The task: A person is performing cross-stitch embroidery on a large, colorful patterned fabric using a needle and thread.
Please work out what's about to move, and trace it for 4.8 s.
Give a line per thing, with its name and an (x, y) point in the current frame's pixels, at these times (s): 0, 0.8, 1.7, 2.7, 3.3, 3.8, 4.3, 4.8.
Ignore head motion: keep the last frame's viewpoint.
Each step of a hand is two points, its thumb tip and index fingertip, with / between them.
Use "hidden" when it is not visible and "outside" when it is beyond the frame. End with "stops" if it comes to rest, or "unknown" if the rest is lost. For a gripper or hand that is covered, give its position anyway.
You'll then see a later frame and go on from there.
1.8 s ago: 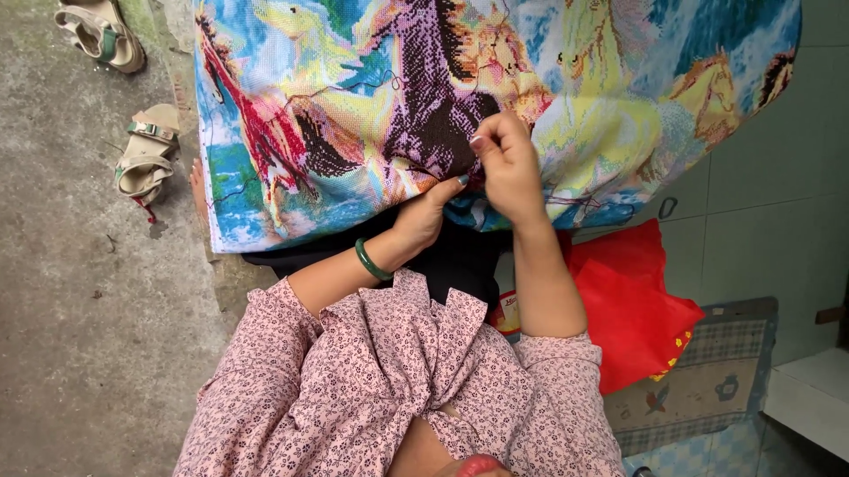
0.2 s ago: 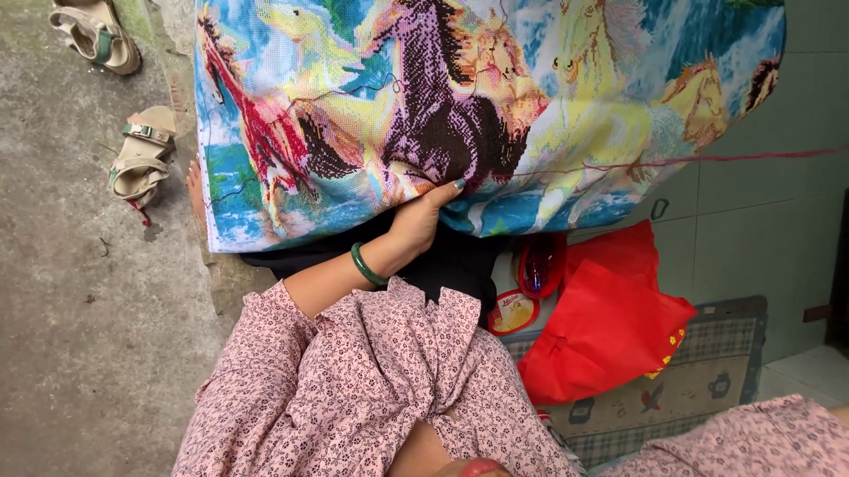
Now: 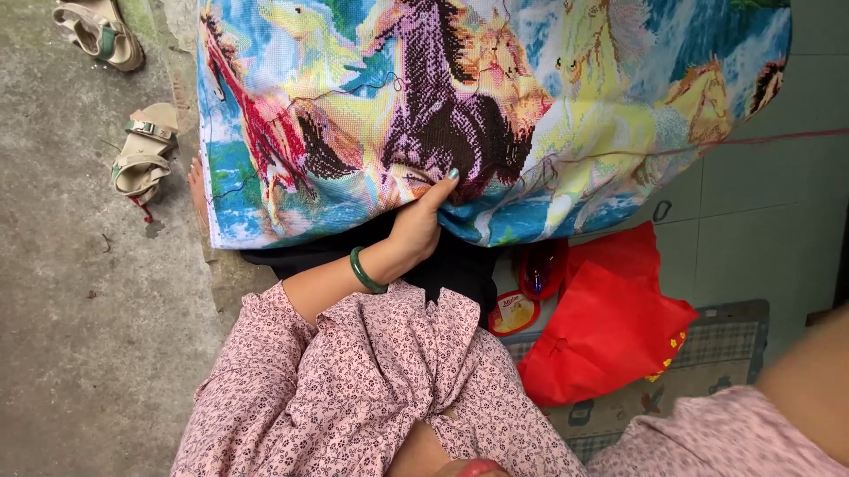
colorful horse-pattern cross-stitch fabric: (462, 111) (434, 120) (479, 125) (479, 97) (460, 83) (455, 84) (463, 87) (462, 91)
needle with dark red thread: (690, 147) (589, 130) stops
small purple thread snips: hidden hidden (530, 265) (521, 196) (494, 146) (486, 145) (535, 191) (500, 198)
left hand: (462, 183)/(456, 171) (428, 147)/(437, 154) (475, 290)/(465, 285) (465, 171)/(497, 110) (460, 152)/(488, 86) (458, 152)/(489, 86) (459, 144)/(480, 111) (462, 167)/(476, 148)
right hand: (780, 58)/(824, 19) (532, 260)/(527, 256) (529, 271)/(530, 260) (511, 170)/(502, 157) (473, 129)/(472, 109) (479, 117)/(475, 125) (519, 169)/(544, 157) (492, 203)/(504, 194)

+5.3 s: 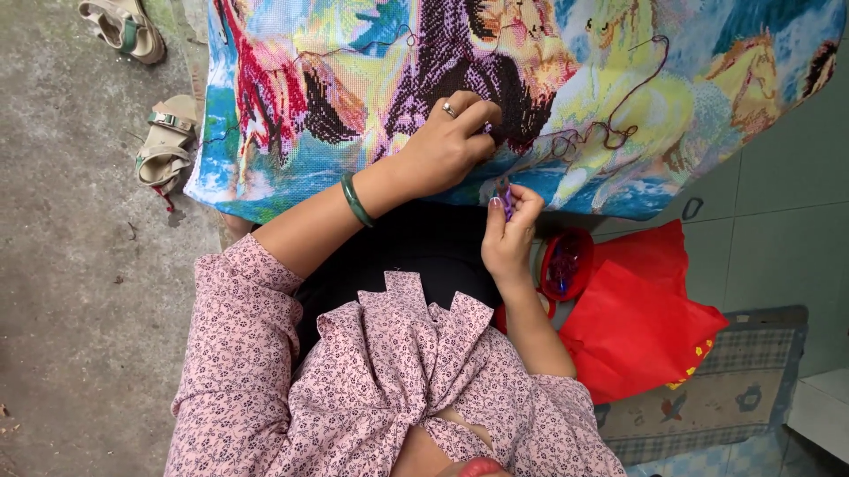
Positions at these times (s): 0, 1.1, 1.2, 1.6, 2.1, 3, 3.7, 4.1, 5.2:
small purple thread snips: (505, 199) (503, 177) (503, 177) (500, 177) (499, 176) (499, 176) (494, 175) (525, 238) hidden
left hand: (496, 144)/(483, 150) (492, 127)/(490, 138) (491, 124)/(491, 136) (490, 125)/(490, 137) (486, 122)/(489, 137) (484, 121)/(486, 137) (482, 126)/(490, 142) (259, 149)/(294, 142) (322, 250)/(332, 235)
right hand: (499, 201)/(514, 188) (493, 174)/(502, 165) (493, 174)/(501, 165) (492, 172)/(498, 166) (489, 172)/(497, 165) (488, 171)/(499, 163) (484, 169)/(492, 164) (519, 239)/(526, 231) (650, 51)/(651, 25)

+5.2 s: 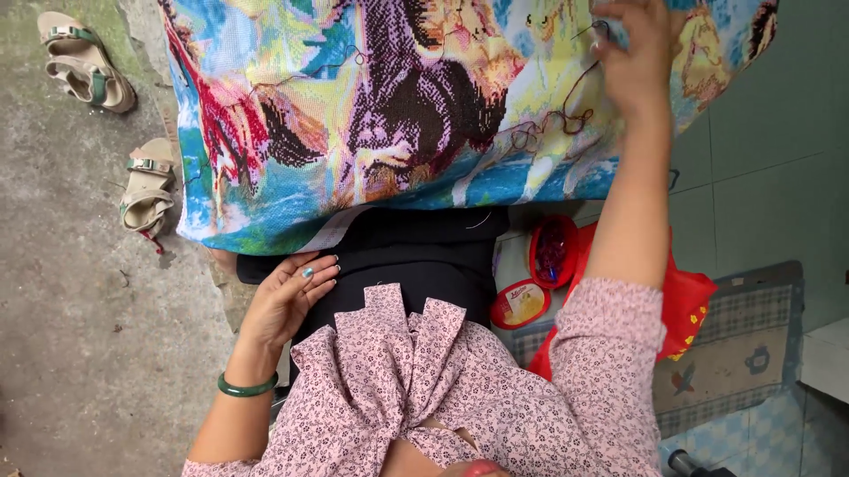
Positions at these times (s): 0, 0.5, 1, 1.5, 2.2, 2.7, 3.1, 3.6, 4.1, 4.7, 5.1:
needle with dark red thread: (573, 111) (575, 102) (534, 153) (578, 291) (518, 280) (498, 225) (484, 188) (455, 163) (453, 189) (460, 207) (453, 199)
left hand: (309, 272)/(318, 255) (345, 296)/(344, 292) (503, 268)/(494, 163) (412, 292)/(411, 287) (460, 270)/(458, 279) (313, 277)/(308, 262) (379, 220)/(378, 199) (435, 184)/(429, 187) (448, 180)/(435, 176) (449, 169)/(432, 161) (448, 169)/(431, 159)
right hand: (599, 36)/(595, 12) (612, 43)/(598, 20) (516, 216)/(520, 226) (748, 326)/(741, 324) (580, 280)/(579, 278) (834, 352)/(813, 345) (468, 163)/(479, 135) (459, 153)/(459, 149) (461, 188)/(459, 188) (465, 206)/(471, 184) (448, 200)/(456, 187)

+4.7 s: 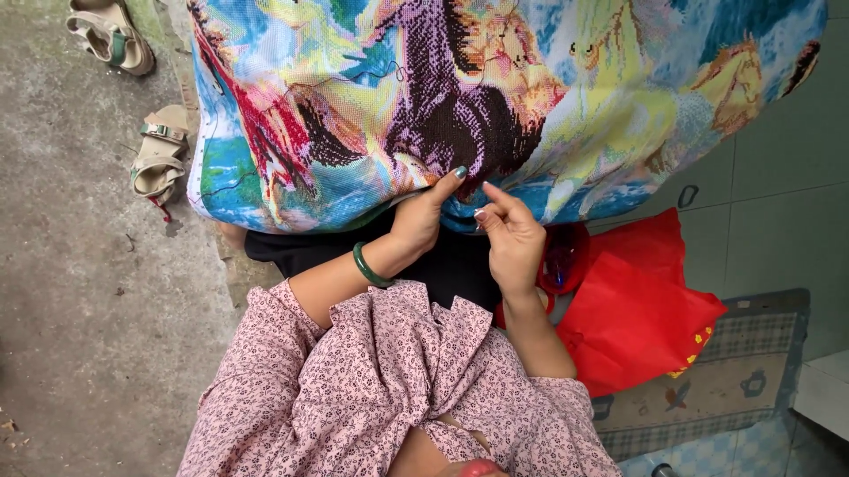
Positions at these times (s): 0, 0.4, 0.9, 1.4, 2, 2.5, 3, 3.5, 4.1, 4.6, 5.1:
needle with dark red thread: (475, 208) (469, 199) (468, 191) (469, 187) (466, 184) (466, 184) (464, 186) (465, 185) (621, 212) (570, 207) (533, 204)
right hand: (480, 208)/(489, 186) (463, 199)/(473, 187) (469, 191)/(474, 185) (471, 189)/(475, 182) (465, 187)/(471, 183) (462, 186)/(468, 186) (463, 188)/(468, 190) (468, 185)/(479, 186) (743, 199)/(729, 210) unknown

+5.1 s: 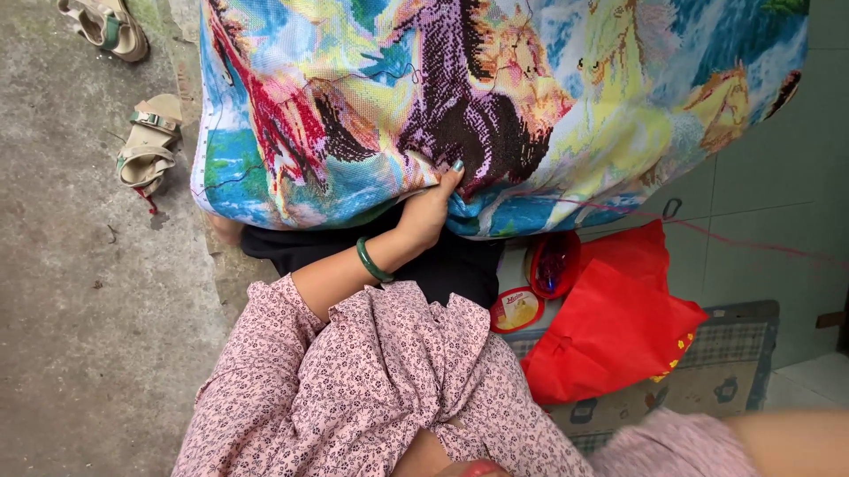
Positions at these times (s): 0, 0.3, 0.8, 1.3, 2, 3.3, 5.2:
needle with dark red thread: (529, 207) (511, 205) (467, 195) (467, 194) (469, 190) (466, 189) hidden
left hand: (468, 162)/(459, 168) (464, 163)/(452, 163) (469, 179)/(455, 170) (471, 175)/(454, 164) (470, 182)/(455, 168) (470, 178)/(455, 173) (464, 169)/(452, 163)

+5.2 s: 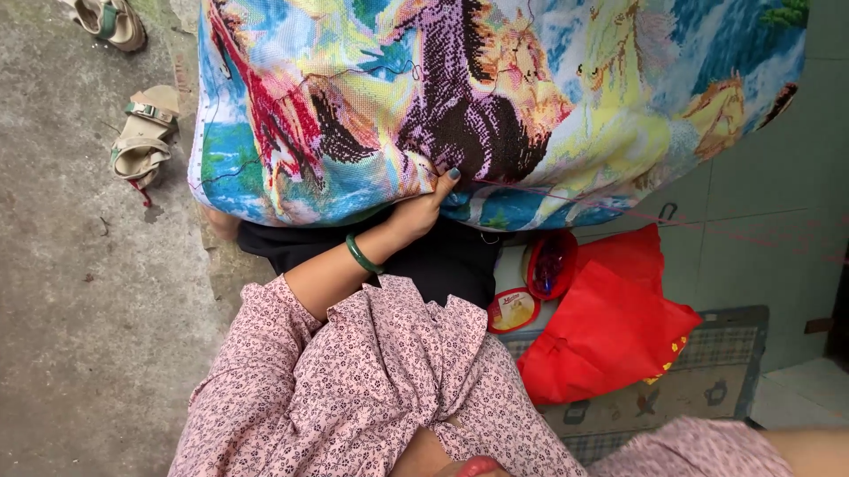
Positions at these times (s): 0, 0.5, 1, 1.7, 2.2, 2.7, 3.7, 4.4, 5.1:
needle with dark red thread: hidden (689, 233) (522, 196) (479, 169) (461, 197) (467, 205) (466, 198) (465, 197) (460, 194)
left hand: (467, 169)/(454, 163) (465, 170)/(454, 175) (458, 168)/(446, 168) (461, 171)/(448, 168) (465, 179)/(451, 169) (467, 183)/(453, 178) (467, 189)/(454, 182) (468, 186)/(455, 183) (461, 172)/(451, 178)

